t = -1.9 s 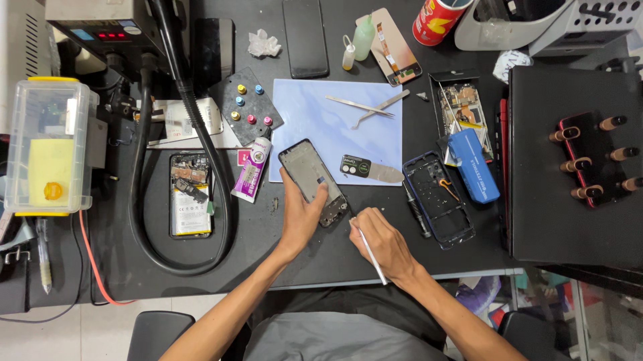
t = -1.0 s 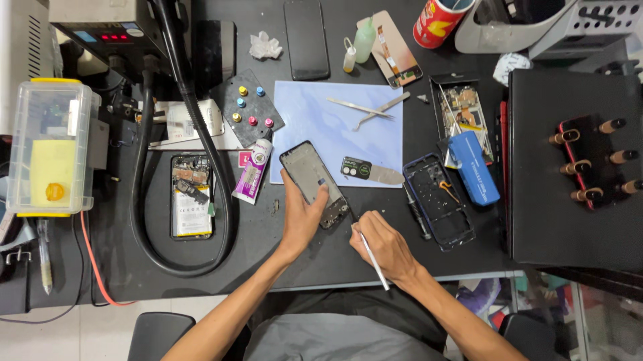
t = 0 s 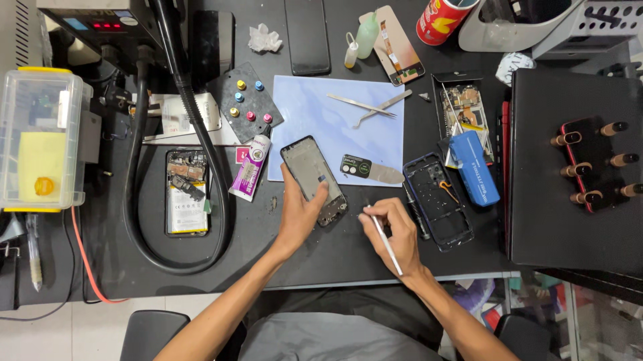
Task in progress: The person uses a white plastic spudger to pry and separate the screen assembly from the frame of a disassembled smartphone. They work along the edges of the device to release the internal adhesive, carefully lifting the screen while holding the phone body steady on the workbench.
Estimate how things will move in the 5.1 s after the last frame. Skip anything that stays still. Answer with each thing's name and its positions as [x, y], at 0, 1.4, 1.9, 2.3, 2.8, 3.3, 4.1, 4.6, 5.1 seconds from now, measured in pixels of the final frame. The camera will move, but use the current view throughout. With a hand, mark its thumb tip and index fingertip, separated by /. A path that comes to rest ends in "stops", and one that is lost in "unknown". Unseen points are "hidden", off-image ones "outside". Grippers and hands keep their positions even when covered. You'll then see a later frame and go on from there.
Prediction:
white pen-shaped spudger: [383, 238] [373, 247] [372, 248] [370, 246] [368, 246] [367, 242] [368, 242] [372, 248] [370, 250]
right hand: [365, 218]/[370, 211] [357, 227]/[364, 226] [356, 228]/[363, 227] [356, 227]/[363, 227] [355, 228]/[359, 226] [355, 228]/[360, 226] [356, 227]/[360, 224] [357, 232]/[361, 226] [356, 233]/[359, 228]

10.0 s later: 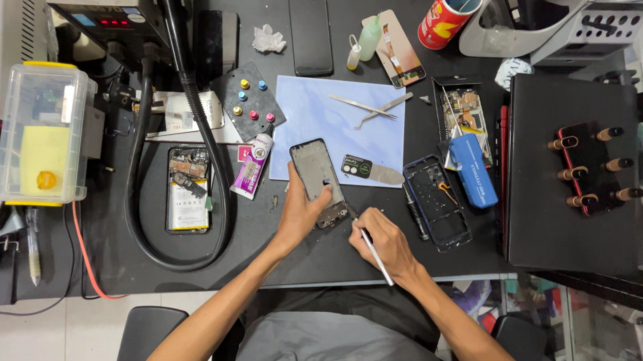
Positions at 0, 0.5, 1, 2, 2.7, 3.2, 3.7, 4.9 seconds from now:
white pen-shaped spudger: [372, 248] [369, 245] [370, 245] [372, 247] [367, 240] [367, 242] [369, 246] [372, 232]
right hand: [356, 229]/[361, 224] [355, 227]/[360, 222] [353, 227]/[359, 222] [354, 227]/[359, 221] [351, 220]/[355, 215] [352, 221]/[355, 215] [352, 223]/[357, 219] [355, 215]/[363, 210]

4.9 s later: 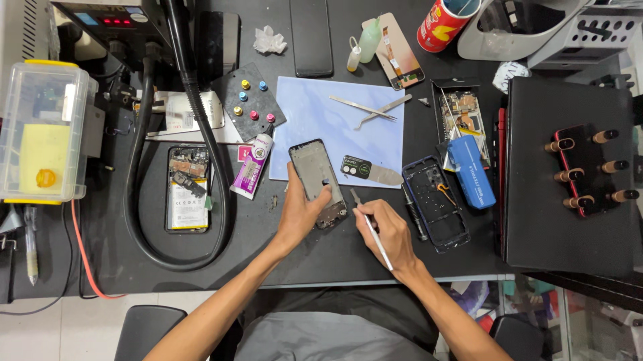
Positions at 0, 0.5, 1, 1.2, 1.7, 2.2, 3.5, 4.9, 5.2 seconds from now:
white pen-shaped spudger: [373, 232] [372, 246] [381, 247] [387, 245] [372, 241] [366, 244] [361, 240] stops
right hand: [356, 215]/[363, 210] [359, 225]/[362, 218] [368, 222]/[365, 212] [373, 218]/[376, 215] [354, 226]/[362, 220] [350, 228]/[357, 225] [346, 223]/[353, 220] stops

